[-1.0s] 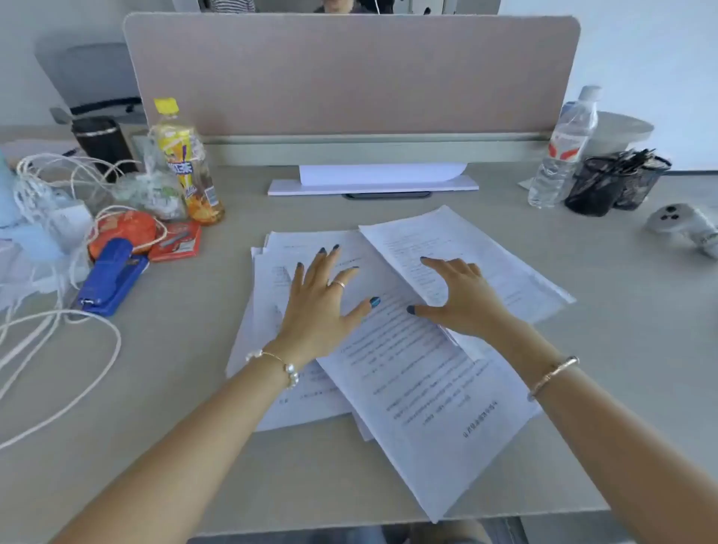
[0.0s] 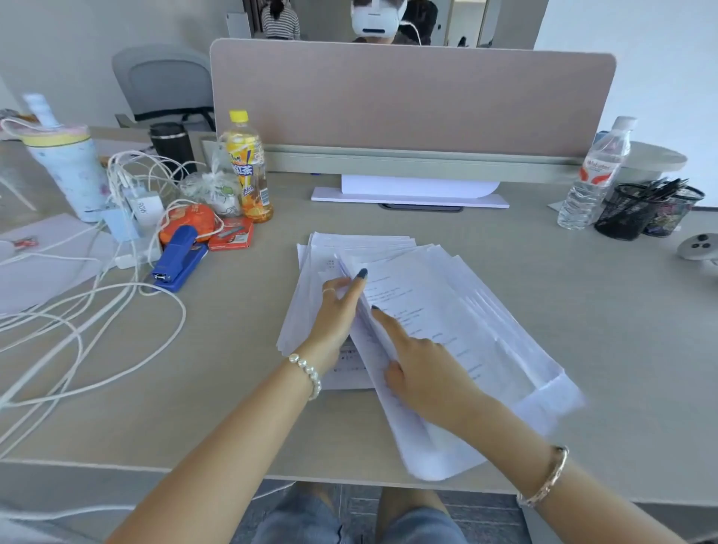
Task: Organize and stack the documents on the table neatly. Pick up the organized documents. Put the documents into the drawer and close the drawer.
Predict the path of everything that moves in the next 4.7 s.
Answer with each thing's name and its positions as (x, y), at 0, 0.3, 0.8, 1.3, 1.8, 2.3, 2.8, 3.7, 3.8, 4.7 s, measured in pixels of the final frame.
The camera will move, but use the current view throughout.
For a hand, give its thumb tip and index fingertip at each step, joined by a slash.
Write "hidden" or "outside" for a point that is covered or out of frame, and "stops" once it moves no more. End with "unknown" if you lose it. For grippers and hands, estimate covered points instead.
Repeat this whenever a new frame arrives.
stack of printed white documents: (432, 342) (414, 348) (381, 340) (391, 268) (410, 209) (419, 228) (507, 221) hidden hidden hidden
left hand: (374, 273)/(355, 281) (361, 304)/(338, 269) (337, 286)/(310, 280) (355, 248)/(347, 225) (357, 209)/(336, 178) (380, 244)/(350, 224) (449, 264)/(446, 248) outside outside outside
right hand: (387, 356)/(371, 300) (398, 323)/(413, 285) (417, 313)/(449, 284) (425, 270)/(434, 259) (454, 240)/(460, 224) (444, 286)/(451, 274) (523, 307)/(542, 288) outside outside outside

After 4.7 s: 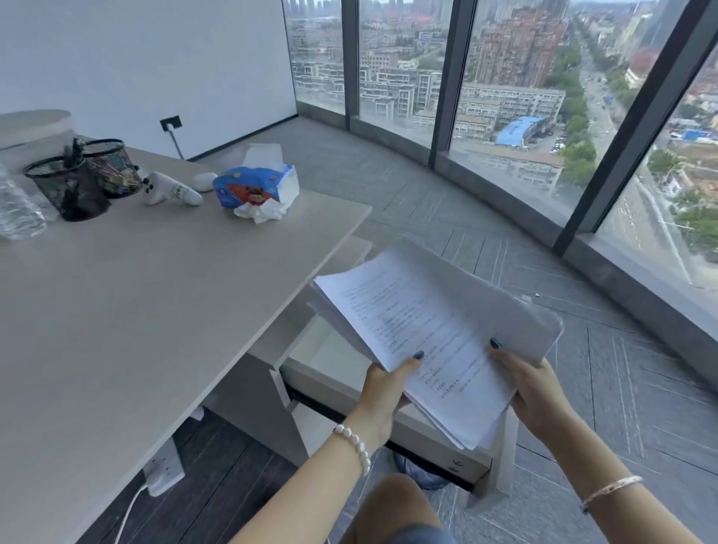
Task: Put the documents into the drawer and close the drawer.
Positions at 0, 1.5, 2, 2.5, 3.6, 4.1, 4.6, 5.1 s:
stack of printed white documents: (435, 334) (385, 347) (385, 347) (385, 347) (385, 347) hidden hidden hidden
light grey cabinet drawer: (393, 398) (407, 379) (403, 376) (387, 366) (340, 334) (322, 317) stops
left hand: (426, 358)/(416, 350) (323, 231)/(306, 259) (328, 236)/(312, 259) (328, 243)/(317, 243) stops
right hand: (489, 350)/(491, 341) (447, 354)/(471, 314) (453, 362)/(471, 334) (423, 346)/(441, 321) (352, 366)/(378, 297) (312, 339)/(343, 293) stops

